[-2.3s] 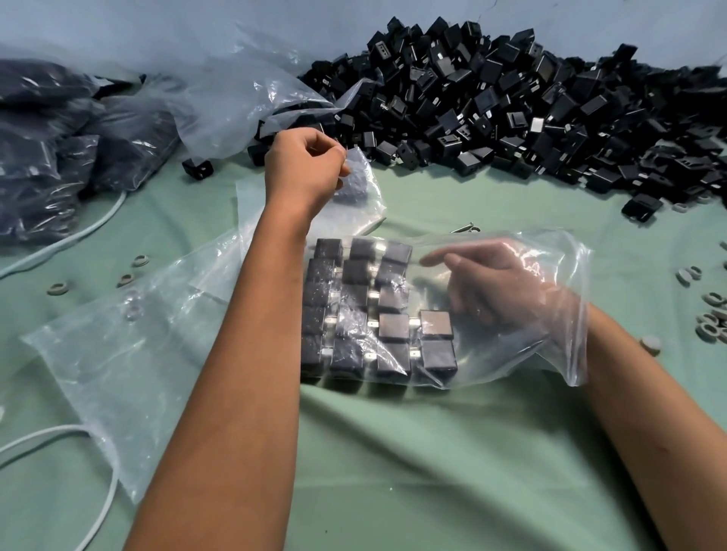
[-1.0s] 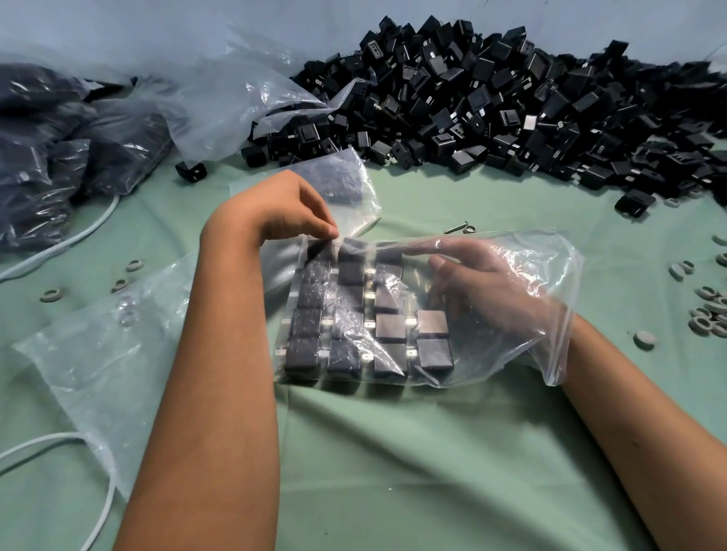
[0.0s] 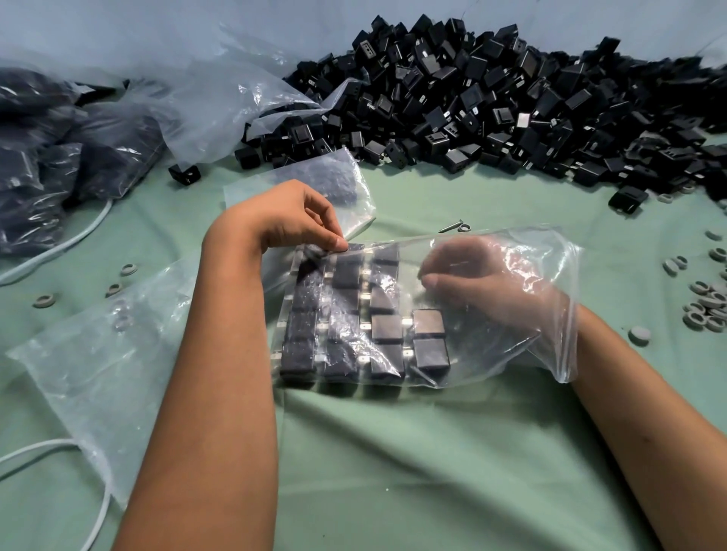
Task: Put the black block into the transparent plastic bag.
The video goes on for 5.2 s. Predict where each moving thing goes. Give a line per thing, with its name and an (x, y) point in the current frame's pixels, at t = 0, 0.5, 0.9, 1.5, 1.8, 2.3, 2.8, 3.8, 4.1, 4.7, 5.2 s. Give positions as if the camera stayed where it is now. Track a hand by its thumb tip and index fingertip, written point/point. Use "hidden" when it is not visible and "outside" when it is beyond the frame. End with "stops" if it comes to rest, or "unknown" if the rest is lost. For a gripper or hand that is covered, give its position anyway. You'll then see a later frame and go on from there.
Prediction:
black charger block: (454, 159) (454, 159) (454, 159) (454, 159) (454, 159) (459, 169) (499, 184) (499, 295) (469, 302) (429, 303) (427, 299)
left hand: (342, 253)/(333, 245) (344, 254)/(341, 243) (376, 241)/(375, 232) (405, 247)/(403, 250) (415, 243)/(411, 236) (485, 256)/(491, 245) (492, 254)/(506, 242) (486, 230)/(509, 232) (515, 235)/(538, 233) (465, 192)/(473, 174) (394, 220)/(389, 231)
right hand: (421, 275)/(421, 271) (424, 327)/(413, 307) (437, 357)/(414, 315) (517, 266)/(510, 274) (556, 178)/(542, 179) (451, 188)/(470, 187) (486, 170)/(482, 173) (508, 307)/(489, 281) (482, 313)/(466, 293) (449, 296)/(443, 279) (477, 286)/(464, 275)

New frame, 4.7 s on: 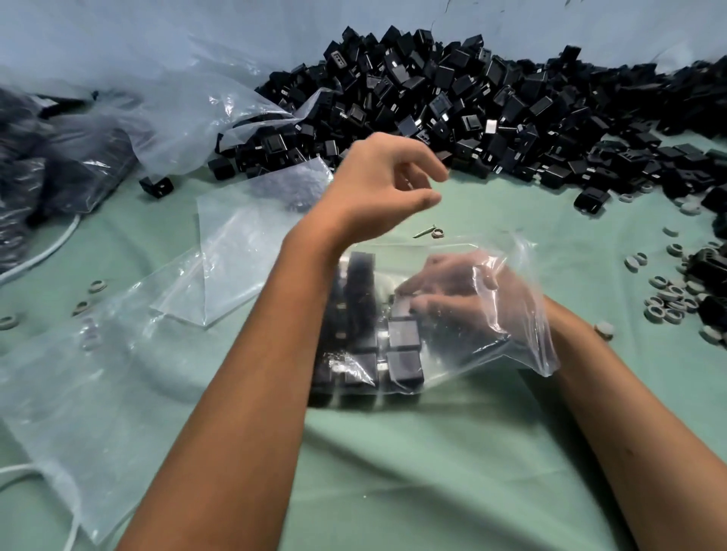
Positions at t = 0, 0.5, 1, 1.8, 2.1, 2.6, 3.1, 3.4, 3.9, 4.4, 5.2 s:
black charger block: (402, 170) (402, 170) (402, 170) (541, 203) (545, 226) (464, 283) (429, 269) (405, 274) (396, 278) stops
left hand: (433, 198)/(440, 181) (368, 228)/(363, 239) (358, 243)/(341, 253) (484, 242)/(513, 225) (495, 263)/(504, 255) (476, 235)/(489, 227) (483, 225)/(495, 211) (382, 199)/(387, 195) (351, 254)/(351, 254) (397, 244)/(392, 244) (465, 241)/(495, 217)
right hand: (422, 300)/(417, 283) (448, 290)/(435, 280) (500, 178)/(484, 176) (520, 195)/(521, 203) (522, 220)/(528, 219) (467, 300)/(450, 285) (432, 270)/(429, 286) (417, 264)/(403, 256) (397, 269)/(388, 254) (423, 266)/(417, 264) (545, 222)/(550, 214)

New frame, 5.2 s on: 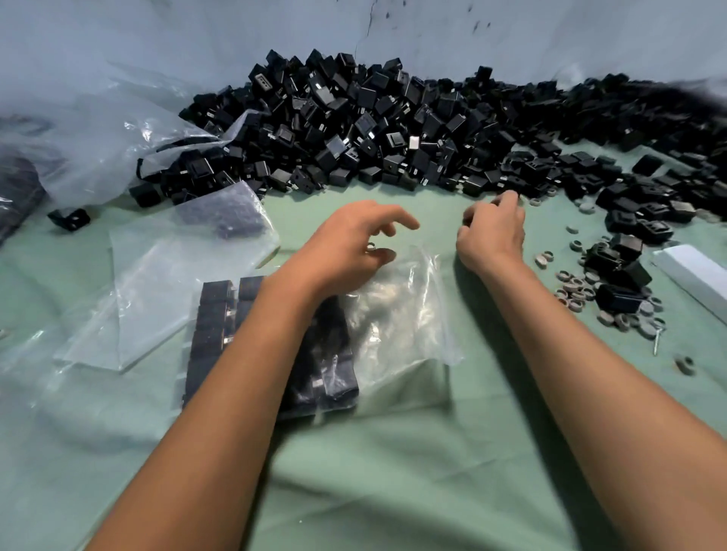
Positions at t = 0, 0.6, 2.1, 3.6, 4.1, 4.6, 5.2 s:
transparent zip bag holding blocks: (335, 335) (323, 334) (338, 335) (349, 333) (350, 333) (354, 331) (345, 331)
black charger block: (500, 202) (410, 245) (367, 367) (363, 308) (377, 298) (362, 287) (341, 278)
left hand: (391, 253)/(415, 228) (352, 246)/(376, 245) (410, 249)/(422, 240) (327, 290)/(324, 282) (325, 290)/(322, 284) (327, 267)/(333, 264) (311, 242)/(313, 242)
right hand: (468, 228)/(472, 221) (409, 218)/(406, 225) (378, 355)/(375, 332) (377, 324)/(361, 293) (387, 302)/(386, 285) (374, 284)/(377, 266) (352, 276)/(360, 280)

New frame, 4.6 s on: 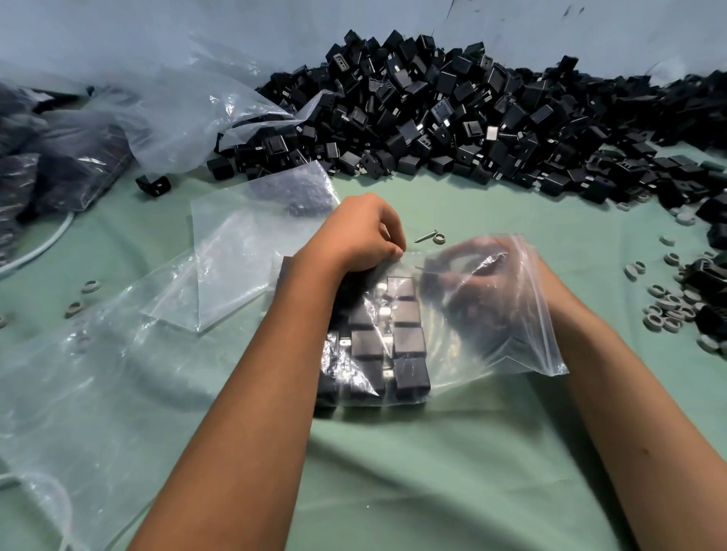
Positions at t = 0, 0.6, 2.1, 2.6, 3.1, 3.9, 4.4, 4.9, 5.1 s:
transparent zip bag holding blocks: (416, 323) (407, 322) (399, 323) (405, 318) (402, 320) (399, 320) stops
black charger block: (434, 278) (419, 267) hidden (398, 263) hidden hidden hidden hidden hidden
black charger block: hidden hidden hidden hidden hidden hidden hidden (520, 219) (537, 261)
left hand: (395, 255)/(402, 252) (381, 228)/(384, 227) (360, 251)/(338, 256) (408, 233)/(404, 242) (409, 235)/(403, 245) (452, 230)/(414, 225) (452, 232)/(409, 234) (449, 227)/(487, 204) (472, 246)/(515, 245)
right hand: (444, 277)/(450, 258) (432, 266)/(434, 271) unknown

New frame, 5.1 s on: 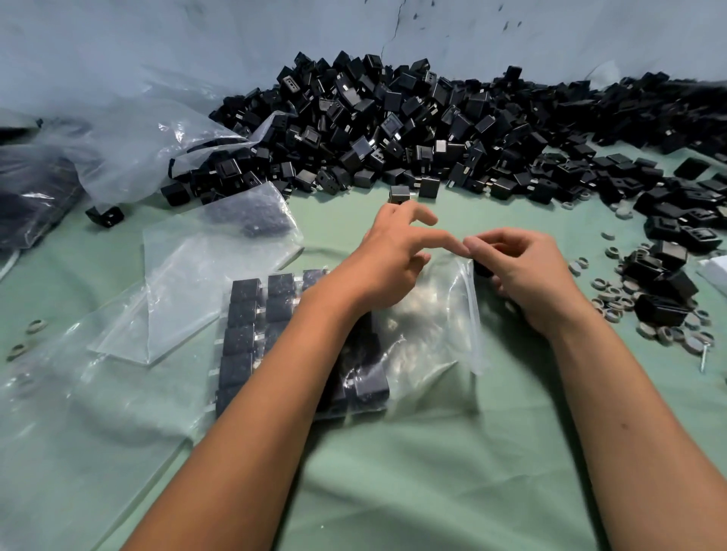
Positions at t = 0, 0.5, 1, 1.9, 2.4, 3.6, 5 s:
black charger block: (485, 264) (433, 314) (413, 364) (405, 373) (409, 364) stops
black charger block: (428, 189) (428, 189) (428, 189) (428, 189) (428, 189) (460, 224) (431, 306)
left hand: (422, 255)/(460, 251) (432, 251)/(437, 243) (433, 250)/(440, 244) (415, 244)/(415, 239) (408, 255)/(404, 256) (374, 252)/(386, 244) (437, 260)/(467, 239)
right hand: (464, 236)/(464, 243) (439, 318)/(427, 301) (414, 347)/(409, 340) (417, 371)/(409, 349) (466, 308)/(464, 327) (449, 231)/(448, 214) (432, 323)/(422, 303)

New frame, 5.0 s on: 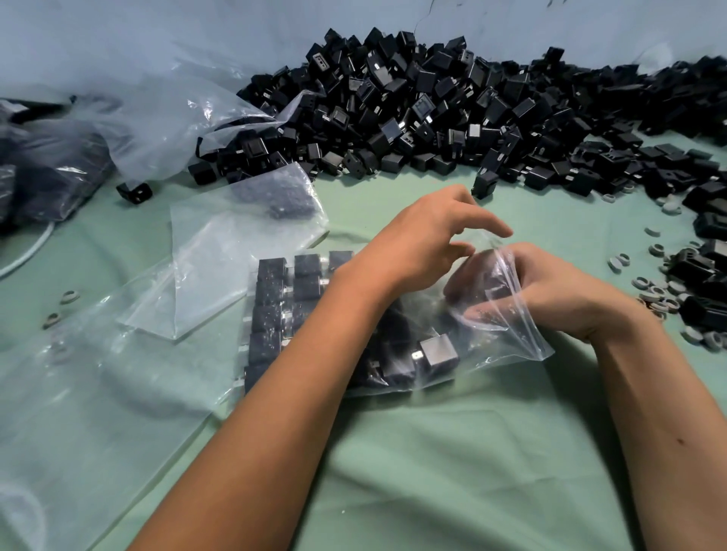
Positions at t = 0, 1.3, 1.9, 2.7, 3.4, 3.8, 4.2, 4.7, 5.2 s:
black charger block: (461, 298) (430, 321) (430, 327) stops
left hand: (468, 250)/(503, 230) (478, 227)/(487, 223) (484, 231)/(492, 229) (489, 239)/(500, 235) (342, 278)/(322, 239) (344, 277)/(329, 235) (371, 274)/(366, 243) (392, 269)/(380, 235) (372, 249)/(359, 213)
right hand: (461, 315)/(451, 295) (445, 338)/(440, 332) (455, 366)/(429, 334) (464, 321)/(437, 302) (433, 292)/(431, 298) (423, 291)/(417, 296) (425, 272)/(413, 276) unknown

